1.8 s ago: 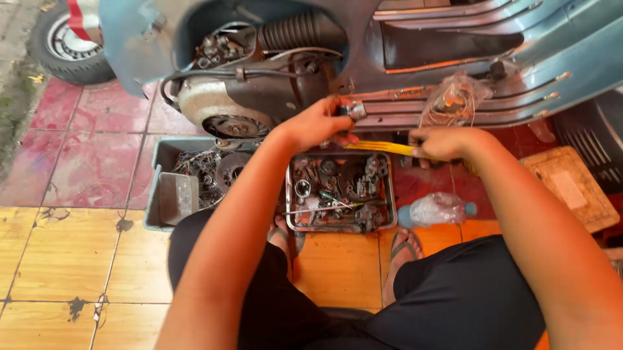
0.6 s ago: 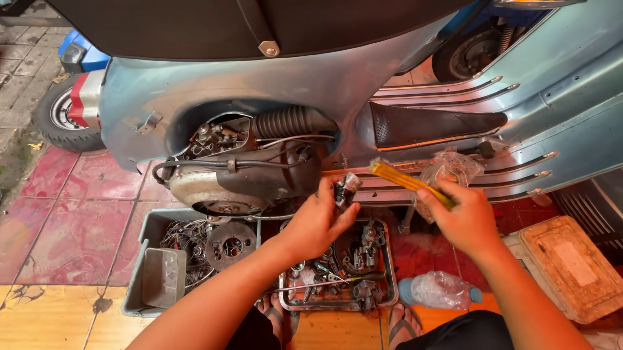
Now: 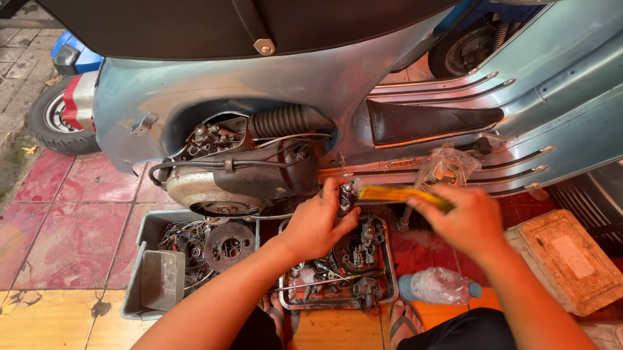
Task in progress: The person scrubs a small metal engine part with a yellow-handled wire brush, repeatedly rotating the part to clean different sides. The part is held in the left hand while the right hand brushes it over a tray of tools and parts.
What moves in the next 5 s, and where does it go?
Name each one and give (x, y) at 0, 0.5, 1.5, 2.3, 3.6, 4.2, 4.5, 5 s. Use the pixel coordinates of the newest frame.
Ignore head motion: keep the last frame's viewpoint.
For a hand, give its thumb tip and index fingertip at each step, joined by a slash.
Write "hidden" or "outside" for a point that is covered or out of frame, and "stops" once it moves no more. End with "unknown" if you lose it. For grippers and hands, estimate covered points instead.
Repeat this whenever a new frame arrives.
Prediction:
yellow-handled wire brush: (414, 195) (423, 191) (425, 187) (408, 200) (378, 219) (374, 221) (371, 232) (419, 197)
small metal engine part: (348, 195) (349, 193) (348, 195) (341, 201) (353, 208) (356, 205) (360, 216) (358, 207)
left hand: (357, 211)/(345, 186) (351, 213)/(345, 181) (349, 214)/(341, 184) (352, 220)/(339, 190) (374, 229)/(346, 209) (372, 232)/(339, 224) (373, 249)/(362, 211) (365, 237)/(360, 197)
right hand: (411, 206)/(425, 206) (426, 198)/(442, 188) (426, 194)/(441, 180) (409, 208)/(423, 199) (384, 234)/(379, 232) (376, 229)/(375, 230) (376, 241)/(372, 245) (419, 213)/(413, 190)

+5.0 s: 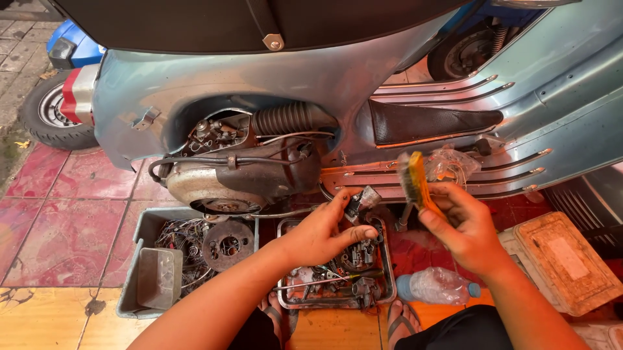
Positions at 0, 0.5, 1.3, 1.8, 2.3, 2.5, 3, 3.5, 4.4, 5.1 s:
yellow-handled wire brush: (422, 194) (409, 192) (401, 200) (414, 193) (387, 188) (387, 196) (394, 216) (398, 216) (408, 206) (419, 194)
small metal engine part: (361, 204) (368, 213) (367, 225) (375, 212) (357, 212) (359, 215) (350, 211) (352, 207) (348, 202) (356, 206)
left hand: (369, 234)/(363, 194) (376, 241)/(372, 199) (372, 239)/(363, 241) (376, 230)/(378, 219) (372, 239)/(368, 198) (375, 237)/(366, 197) (372, 241)/(361, 201) (374, 238)/(365, 197) (375, 224)/(360, 180) (379, 234)/(369, 184)
right hand: (422, 210)/(416, 187) (382, 210)/(387, 214) (378, 227)/(376, 207) (388, 209)/(391, 198) (394, 198)/(381, 186) (388, 208)/(379, 194) (393, 220)/(388, 221) (393, 224)/(392, 228) (402, 214)/(402, 215) (412, 205)/(415, 189)

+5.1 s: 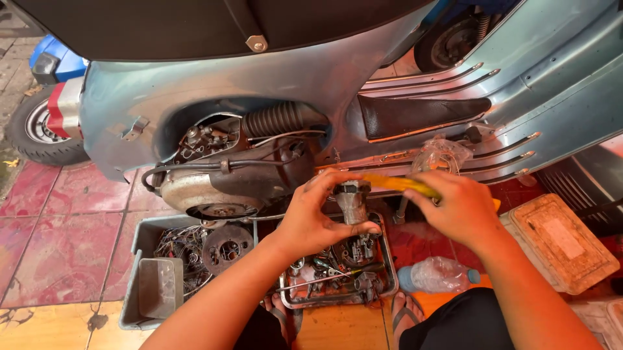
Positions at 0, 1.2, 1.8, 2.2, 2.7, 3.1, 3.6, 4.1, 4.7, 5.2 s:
yellow-handled wire brush: (414, 187) (411, 194) (400, 194) (399, 198) (401, 197) (386, 209) (406, 198) (392, 202) (413, 190) (390, 200)
small metal engine part: (352, 201) (340, 190) (350, 202) (355, 203) (349, 197) (355, 202) (348, 196) (352, 203) (353, 199) (345, 199)
left hand: (376, 228)/(363, 179) (362, 214)/(345, 172) (372, 228)/(360, 184) (376, 230)/(365, 183) (375, 223)/(362, 177) (375, 230)/(365, 182) (373, 225)/(360, 174) (375, 232)/(364, 185) (373, 221)/(359, 174) (321, 173)/(356, 178)
right hand: (408, 198)/(410, 182) (409, 203)/(414, 197) (398, 201)/(400, 200) (394, 205)/(395, 202) (399, 206)/(399, 206) (386, 216)/(390, 221) (399, 205)/(400, 207) (388, 209)/(391, 212) (406, 196)/(409, 187) (388, 210)/(386, 201)

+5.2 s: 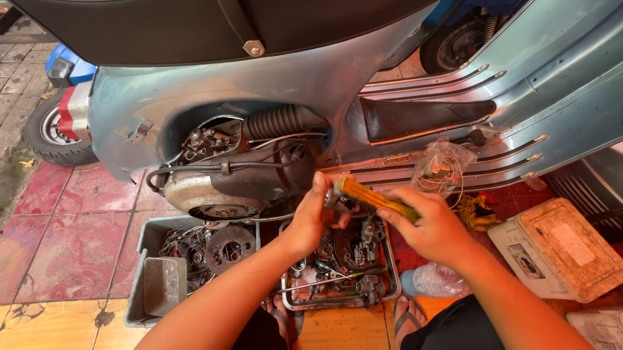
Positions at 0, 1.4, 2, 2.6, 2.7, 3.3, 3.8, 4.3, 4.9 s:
yellow-handled wire brush: (385, 203) (365, 198) (369, 190) (367, 188) (367, 192) (357, 205) (357, 203) (361, 194) (356, 208)
small metal engine part: (340, 202) (347, 197) (355, 199) (348, 191) (340, 193) stops
left hand: (315, 176)/(351, 181) (355, 178)/(343, 168) (355, 186)/(360, 189) (338, 171)/(366, 178) (318, 166)/(353, 176) (320, 174)/(341, 180) (325, 173)/(348, 178) (327, 170)/(349, 177) (321, 174)/(339, 177)
right hand: (382, 214)/(381, 204) (364, 212)/(361, 193) (365, 203)/(363, 186) (366, 194)/(363, 180) (369, 201)/(367, 186) (350, 226)/(352, 203) (351, 220)/(350, 210) (358, 207)/(355, 201) (351, 227)/(351, 218)

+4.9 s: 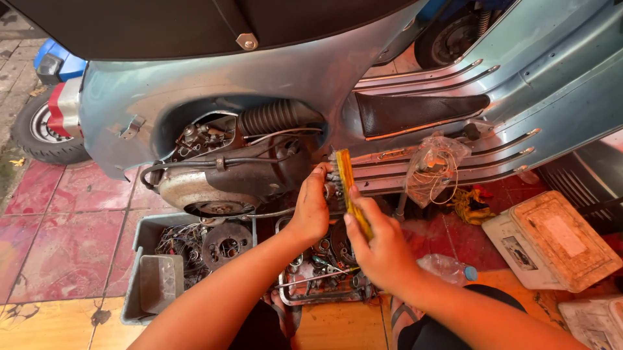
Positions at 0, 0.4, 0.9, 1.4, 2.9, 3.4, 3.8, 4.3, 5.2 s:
yellow-handled wire brush: (352, 201) (359, 185) (357, 187) (356, 191) (354, 190) (370, 185) (378, 180) (363, 192) (357, 196)
small metal engine part: (333, 187) (339, 190) (340, 194) (339, 194) (340, 202) (349, 197) (339, 195) (337, 193) (334, 190)
left hand: (317, 168)/(335, 171) (323, 176)/(347, 180) (327, 175)/(334, 166) (320, 184)/(332, 178) (334, 189)/(338, 172) (339, 181)/(361, 186) (366, 215)/(347, 180) (364, 208)/(341, 179) (329, 160)/(345, 170)
right hand: (347, 220)/(347, 211) (354, 195)/(355, 182) (354, 194)/(355, 185) (352, 198)/(351, 189) (351, 198)/(351, 187) (372, 196)/(371, 180) (381, 192)/(379, 170) (366, 205)/(362, 189) (359, 208)/(356, 184)

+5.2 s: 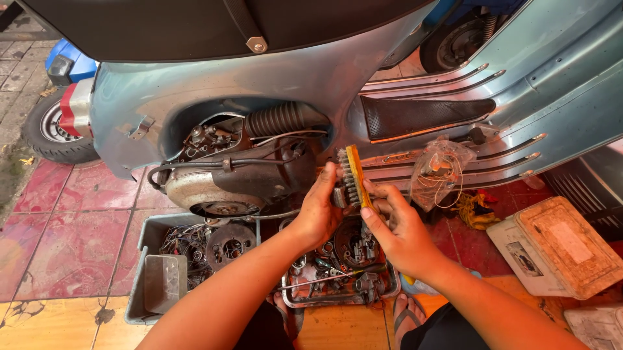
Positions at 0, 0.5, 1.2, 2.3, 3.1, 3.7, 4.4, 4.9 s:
yellow-handled wire brush: (363, 197) (356, 196) (361, 193) (356, 200) (350, 203) (357, 202) stops
left hand: (335, 162)/(351, 172) (329, 183)/(347, 182) (322, 174)/(345, 181) (321, 171)/(335, 168) (321, 169)/(326, 168) (313, 171)/(331, 181) stops
right hand: (364, 210)/(362, 185) (349, 206)/(350, 191) (358, 202)/(359, 190) (352, 211)/(354, 200) (348, 213)/(347, 201) (355, 212)/(352, 201) (353, 210)/(352, 198) (355, 215)/(354, 205)

